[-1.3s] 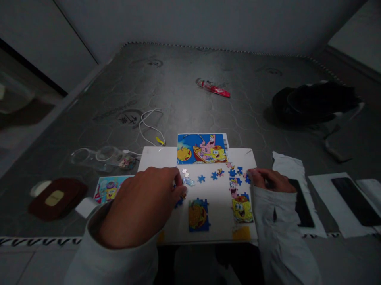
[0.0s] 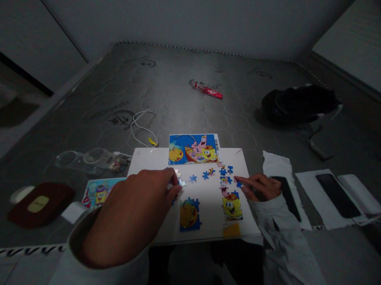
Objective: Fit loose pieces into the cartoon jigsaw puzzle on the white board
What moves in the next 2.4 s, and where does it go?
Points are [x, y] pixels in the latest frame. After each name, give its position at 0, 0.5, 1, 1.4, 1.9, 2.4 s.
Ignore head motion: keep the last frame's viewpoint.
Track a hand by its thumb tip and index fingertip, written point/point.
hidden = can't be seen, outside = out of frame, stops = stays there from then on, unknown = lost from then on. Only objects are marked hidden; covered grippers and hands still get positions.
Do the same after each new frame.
blue jigsaw piece: [236, 181] [236, 184] [237, 184] [229, 184] [228, 183] [228, 181]
left hand: [172, 186]/[172, 188] [224, 208]/[223, 181] [225, 198]/[224, 179] [225, 197]/[223, 179] [226, 197]/[224, 178] [224, 192]/[222, 181]
right hand: [242, 186]/[236, 177] [238, 182]/[238, 179] [243, 181]/[242, 183] [232, 183]/[231, 184] [229, 182]/[229, 181] [230, 182]/[231, 180]

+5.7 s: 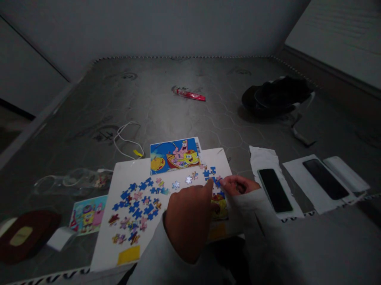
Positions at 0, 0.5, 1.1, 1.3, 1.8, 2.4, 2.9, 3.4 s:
left hand: [210, 201]/[210, 183] [213, 188]/[213, 190] [207, 183]/[217, 179] [206, 182]/[216, 173] [205, 187]/[208, 183] [211, 194]/[207, 189] [211, 194]/[208, 188] [208, 196]/[207, 189]
right hand: [220, 179]/[221, 182] [222, 182]/[220, 185] [217, 184]/[215, 189] [215, 186]/[213, 191] [218, 183]/[218, 188] [217, 184]/[222, 191] [216, 182]/[222, 189] [213, 191]/[218, 188]

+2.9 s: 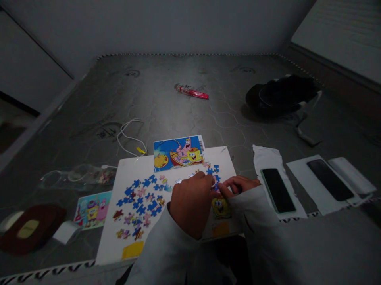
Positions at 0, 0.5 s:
right hand: [219, 181]/[225, 188] [216, 190]/[221, 186]

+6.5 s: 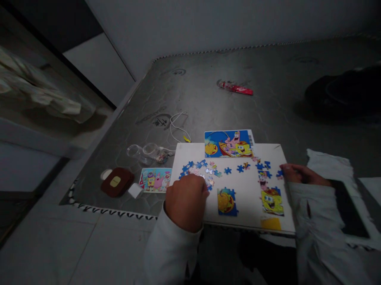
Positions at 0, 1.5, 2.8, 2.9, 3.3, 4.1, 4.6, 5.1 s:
blue and pink jigsaw piece: hidden hidden [209, 192] [209, 192] [210, 195] [252, 178] [250, 164] [248, 165]
left hand: [204, 192]/[203, 192] [207, 190]/[207, 189] [199, 187]/[204, 186] [197, 188]/[202, 189] [204, 194]/[207, 195] [255, 179]/[253, 175] [252, 165]/[252, 160] [249, 166]/[249, 160]

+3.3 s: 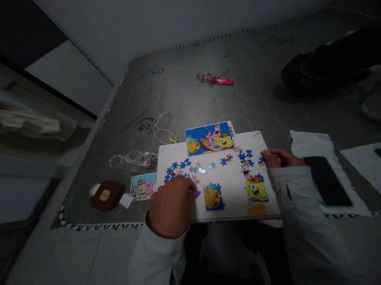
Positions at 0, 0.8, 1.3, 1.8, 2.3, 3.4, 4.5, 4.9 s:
blue and pink jigsaw piece: [197, 193] [232, 170] [227, 158] [226, 159] [222, 154] [248, 168] stops
left hand: [191, 194]/[194, 193] [234, 171]/[233, 167] [228, 158]/[229, 153] [226, 159]/[226, 153] [224, 155]/[222, 150] [244, 170]/[249, 165] [248, 170]/[248, 167] [248, 170]/[248, 166]

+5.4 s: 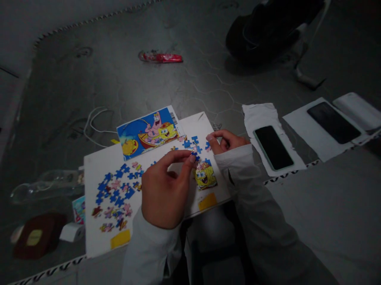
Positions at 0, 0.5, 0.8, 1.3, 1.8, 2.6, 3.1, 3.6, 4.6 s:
blue jigsaw piece: [208, 145] [208, 145] [208, 145] [208, 145] [208, 145] [209, 145] [210, 145] [204, 150] [201, 151]
left hand: [192, 156]/[191, 156] [194, 157]/[196, 155] [192, 165]/[192, 154] [196, 169]/[194, 154] [198, 169]/[194, 154] [198, 168]/[193, 154] [196, 168]/[195, 158] [199, 179]/[204, 176] [202, 176]/[206, 173]
right hand: [208, 135]/[208, 141] [198, 149]/[201, 153] [200, 152]/[205, 157] [196, 151]/[205, 156] [196, 151]/[204, 156] [198, 151]/[201, 152] [211, 137]/[215, 138] [201, 148]/[208, 147] [202, 146]/[207, 148]

